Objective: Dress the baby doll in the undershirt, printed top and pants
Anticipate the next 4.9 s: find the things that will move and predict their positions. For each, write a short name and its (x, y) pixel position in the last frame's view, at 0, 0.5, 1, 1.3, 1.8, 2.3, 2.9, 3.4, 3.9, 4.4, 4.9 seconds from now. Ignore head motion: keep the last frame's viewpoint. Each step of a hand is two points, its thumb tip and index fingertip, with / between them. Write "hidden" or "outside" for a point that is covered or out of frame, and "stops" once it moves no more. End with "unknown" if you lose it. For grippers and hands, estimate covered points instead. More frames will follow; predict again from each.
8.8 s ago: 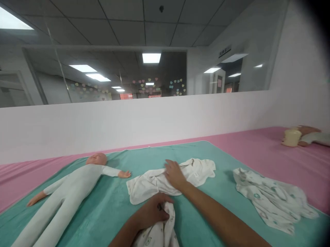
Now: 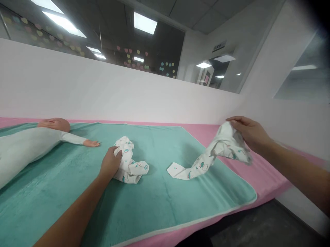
white top with teal print: hidden (223, 146) (270, 148) outside (170, 123) (137, 159) (138, 165) (148, 157) (153, 171) (149, 168) (153, 165)
white pants with teal print: (129, 163) (131, 163) (184, 160) (212, 170) stops
left hand: (122, 151)/(118, 147) (129, 158)/(127, 158) (187, 149)/(181, 141) (182, 164)/(179, 151) (117, 147)/(119, 148) (120, 147)/(125, 146) (127, 152)/(127, 148) (121, 148)/(121, 138) unknown

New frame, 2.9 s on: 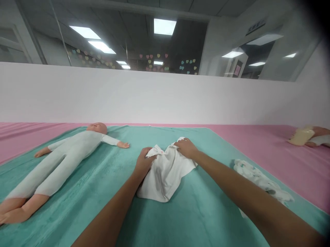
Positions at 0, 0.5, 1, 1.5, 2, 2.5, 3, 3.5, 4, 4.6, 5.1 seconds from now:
white top with teal print: (165, 170) (180, 165) (184, 180) (180, 177) (185, 175) (171, 167) (174, 168) (174, 165) (177, 168) (173, 170) (170, 165)
left hand: (155, 155)/(154, 151) (150, 153)/(150, 142) unknown
right hand: (180, 148)/(175, 147) (201, 137)/(199, 141) (191, 152)/(187, 151) (195, 168)/(186, 163) (219, 153)/(205, 144) (203, 151)/(197, 144) (198, 158)/(199, 162) (207, 151)/(204, 150) (207, 155)/(203, 152) (175, 162)/(180, 158) (176, 154)/(179, 144)

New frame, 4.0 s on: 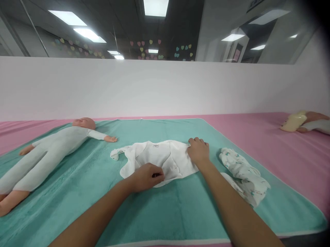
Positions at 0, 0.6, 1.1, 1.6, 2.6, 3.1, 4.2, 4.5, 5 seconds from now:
white top with teal print: (159, 160) (158, 161) (156, 157) (156, 152) (158, 155) (154, 152) (156, 161) stops
left hand: (163, 176)/(158, 184) (152, 151)/(150, 147) (148, 146)/(147, 137) (145, 145)/(146, 137) (130, 171)/(142, 170) (121, 161)/(127, 164) (103, 151)/(108, 148) (114, 151)/(117, 146) (124, 157)/(124, 152)
right hand: (192, 145)/(189, 143) (160, 153)/(166, 150) (162, 146)/(166, 136) (164, 142)/(166, 134) (175, 175)/(174, 164) (177, 168)/(173, 168) (185, 151)/(184, 151) (189, 148)/(187, 149) (192, 144)/(195, 143)

